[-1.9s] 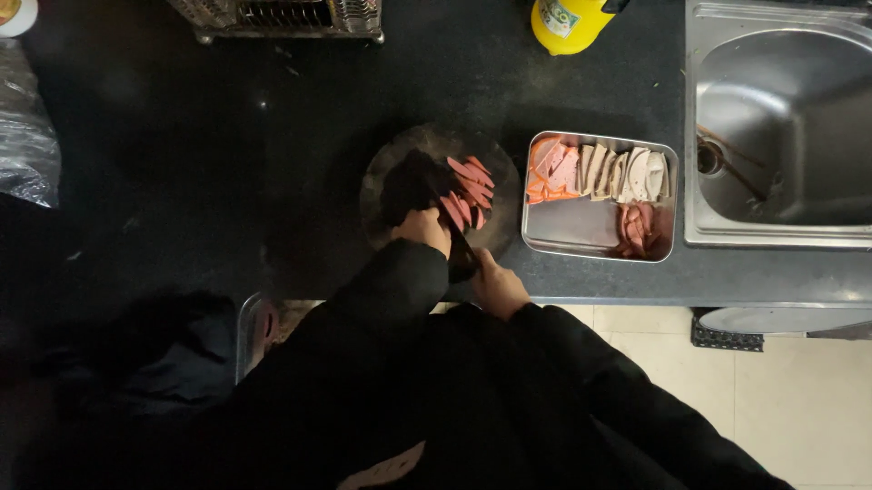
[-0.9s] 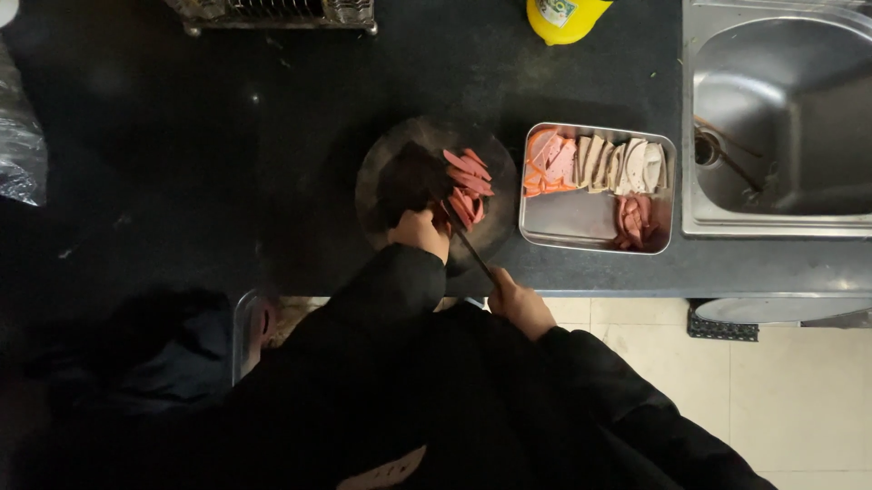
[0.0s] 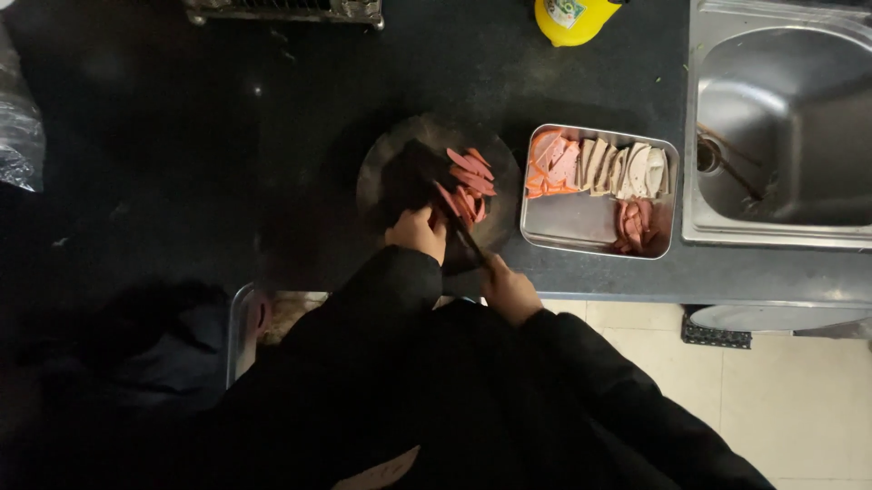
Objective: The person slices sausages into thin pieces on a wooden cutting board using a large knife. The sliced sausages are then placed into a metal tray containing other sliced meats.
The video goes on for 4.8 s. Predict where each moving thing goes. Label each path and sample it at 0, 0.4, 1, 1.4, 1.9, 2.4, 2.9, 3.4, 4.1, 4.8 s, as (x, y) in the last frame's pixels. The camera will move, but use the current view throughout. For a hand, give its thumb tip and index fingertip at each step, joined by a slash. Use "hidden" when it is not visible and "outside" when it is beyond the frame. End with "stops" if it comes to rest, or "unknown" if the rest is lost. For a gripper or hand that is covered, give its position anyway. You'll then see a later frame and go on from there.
large kitchen knife: (466, 238) (468, 248) (456, 237) (466, 250) (455, 241) (464, 253) (465, 242) (466, 239) (516, 213) (504, 230)
left hand: (443, 222)/(432, 211) (445, 230)/(434, 218) (441, 227)/(436, 227) (440, 234)/(435, 231) (440, 235)/(437, 240) (438, 235)/(436, 232) (442, 236)/(440, 232) (445, 230)/(454, 224) (454, 237)/(446, 161) (469, 229)/(461, 144)
right hand: (483, 277)/(484, 257) (490, 300)/(490, 280) (472, 276)/(478, 257) (487, 300)/(490, 278) (473, 283)/(477, 260) (481, 303)/(484, 279) (481, 280)/(481, 260) (487, 294)/(493, 252) (524, 268)/(528, 243) (507, 261)/(502, 261)

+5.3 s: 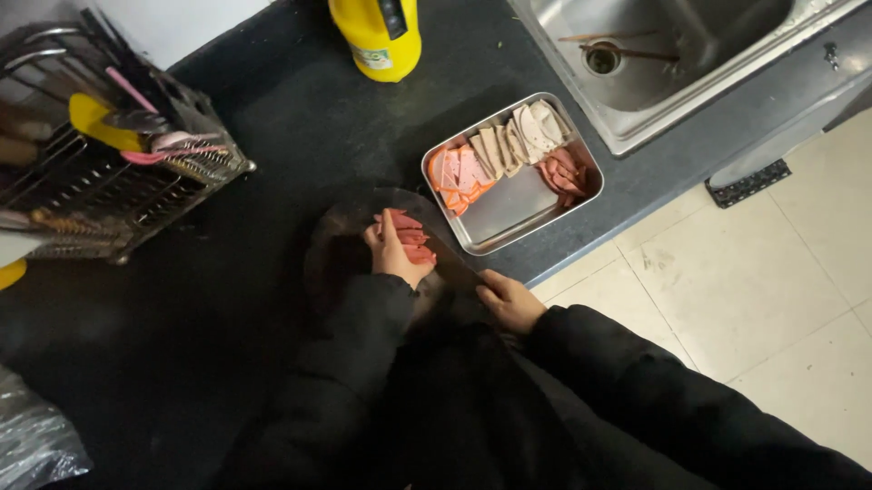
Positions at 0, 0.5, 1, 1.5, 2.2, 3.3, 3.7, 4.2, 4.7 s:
large kitchen knife: (452, 261) (521, 238) (535, 228) (550, 230) (565, 238) (562, 212) (472, 273) (393, 445) outside
bunch of pink sausage slices: (410, 238) (496, 200) (492, 213) stops
left hand: (432, 260)/(382, 210) (505, 232)/(488, 166) (474, 223)/(483, 210) (440, 253)/(438, 248) (443, 235)/(449, 230) (500, 242)/(501, 236) (406, 464)/(393, 435) outside outside
right hand: (474, 289)/(473, 285) (536, 280)/(531, 279) (550, 279)/(543, 279) (568, 282)/(559, 278) (588, 290)/(578, 286) (597, 262)/(593, 268) (524, 306)/(535, 307) (458, 452)/(463, 430) outside/(467, 486)

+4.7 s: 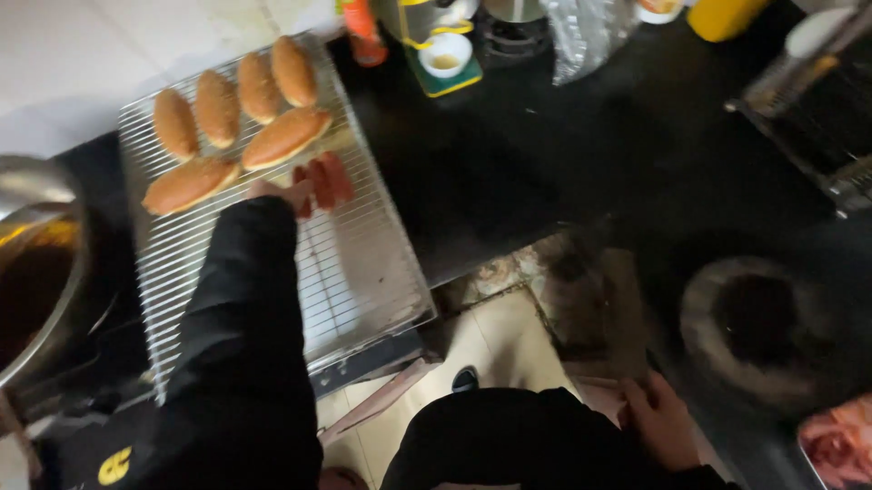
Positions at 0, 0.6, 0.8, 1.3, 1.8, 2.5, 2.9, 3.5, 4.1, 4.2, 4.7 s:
large kitchen knife: (624, 320) (755, 371) (794, 404) (767, 396) (789, 387) (772, 381) (787, 357) (769, 373) (762, 370) (742, 388) (730, 421)
red sausage: (302, 192) (744, 334) (787, 356) (799, 349) (806, 347) (811, 341) (802, 340) (805, 341) (806, 339) (808, 338) (801, 335)
left hand: (308, 182)/(299, 209) (730, 339)/(693, 339) (773, 363)/(733, 358) (772, 348)/(750, 343) (782, 354)/(784, 328) (785, 352)/(798, 324) (773, 352)/(780, 329) (771, 350)/(778, 328) (769, 348)/(782, 322) (769, 345)/(782, 319) (768, 349)/(774, 312)
right hand: (625, 379)/(622, 389) (732, 433)/(738, 419) (763, 460)/(774, 442) (737, 443)/(751, 435) (757, 435)/(774, 422) (741, 427)/(749, 424) (760, 399)/(770, 397) (748, 407)/(753, 413) (730, 412)/(740, 413) (714, 441)/(718, 446) (700, 477)/(700, 480)

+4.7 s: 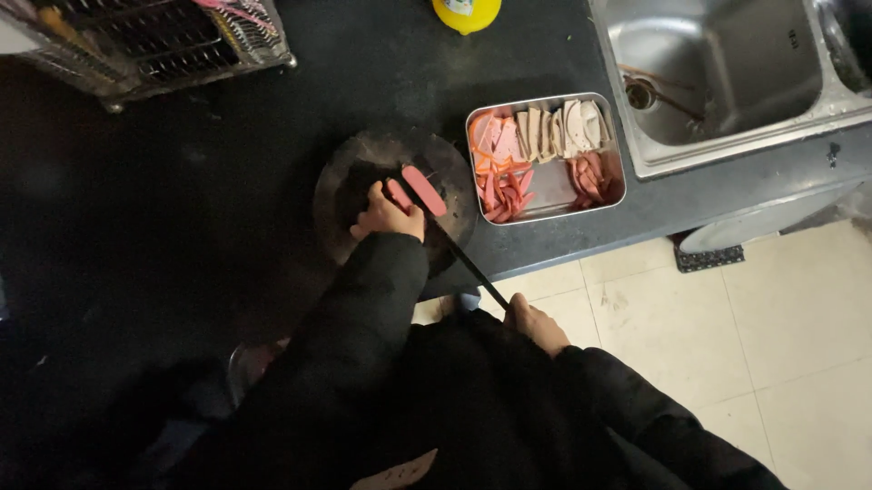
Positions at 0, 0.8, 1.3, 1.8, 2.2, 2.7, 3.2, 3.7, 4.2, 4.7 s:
large kitchen knife: (469, 264) (433, 222) (427, 230) (401, 199) (416, 215) (406, 211) (414, 218) (413, 226) (414, 229) (397, 207)
left hand: (412, 208)/(378, 186) (395, 225)/(382, 204) (394, 205)/(385, 189) (391, 217)/(383, 201) (393, 210)/(373, 188) (390, 214)/(383, 205) (390, 213)/(380, 198) (394, 212)/(387, 210) stops
right hand: (508, 320)/(510, 316) (469, 280)/(458, 242) (461, 280)/(448, 247) (435, 251)/(424, 225) (450, 271)/(444, 241) (438, 263)/(427, 237) (447, 278)/(441, 246) (444, 286)/(438, 252) (447, 284)/(438, 252) (431, 262)/(424, 233)

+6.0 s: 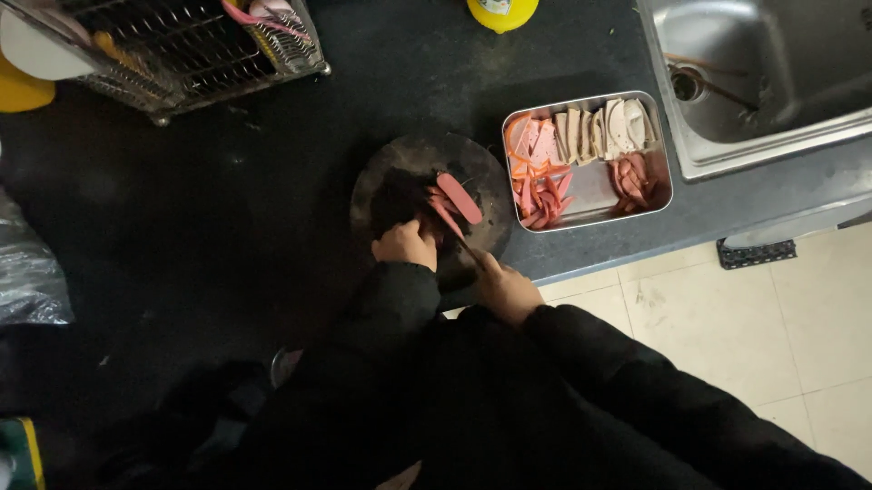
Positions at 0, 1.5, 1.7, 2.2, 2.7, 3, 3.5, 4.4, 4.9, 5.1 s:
large kitchen knife: (454, 231) (459, 252) (451, 245) (460, 254) (447, 245) (443, 242) (461, 257) (471, 270) (467, 254) (469, 228)
red sausage: (440, 218) (441, 217) (443, 215) (445, 218) (439, 219) (441, 218) (445, 218) (445, 218) (445, 218) (455, 194)
lengthwise sausage half: (459, 199) (459, 199) (459, 199) (459, 199) (459, 199) (459, 199) (459, 199) (460, 199) (460, 194) (418, 158)
left hand: (425, 232)/(421, 233) (430, 248)/(428, 256) (430, 244)/(429, 253) (429, 250)/(430, 251) (417, 244)/(421, 249) (418, 241)/(421, 248) (423, 243)/(421, 243) (454, 180)/(440, 166) (460, 184)/(454, 173) (415, 161)/(408, 148)
right hand: (481, 284)/(472, 253) (489, 292)/(483, 271) (479, 281)/(473, 257) (490, 295)/(482, 271) (483, 286)/(474, 260) (479, 286)/(472, 260) (493, 301)/(489, 274) (505, 310)/(500, 288) (489, 289)/(487, 268) (499, 270)/(498, 253)

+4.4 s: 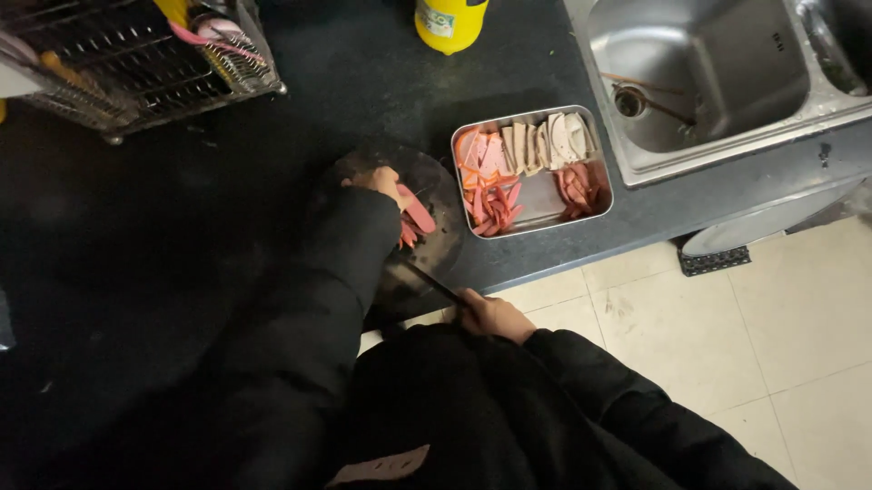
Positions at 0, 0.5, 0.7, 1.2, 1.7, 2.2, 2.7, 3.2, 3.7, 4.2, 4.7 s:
large kitchen knife: (428, 278) (424, 264) (425, 238) (430, 243) (427, 255) (400, 232) (422, 244) (412, 242) (418, 243) (423, 255) (420, 248)
red sausage: (409, 231) (409, 231) (412, 206) (416, 200) stops
lengthwise sausage half: (416, 210) (416, 205) (368, 170) (391, 231) (394, 230) stops
left hand: (407, 191)/(395, 178) (413, 195)/(408, 184) (364, 171)/(358, 159) (405, 261)/(400, 249) (395, 238)/(381, 220) (388, 236)/(386, 231) (397, 242)/(390, 238) (393, 240)/(391, 240) stops
right hand: (461, 315)/(457, 295) (446, 296)/(445, 276) (455, 277)/(455, 261) (454, 277)/(453, 260) (460, 296)/(452, 265) (439, 284)/(429, 256) (451, 283)/(447, 259) (448, 287)/(438, 258) (449, 290)/(442, 259) (450, 296)/(444, 269) (448, 289)/(443, 264)

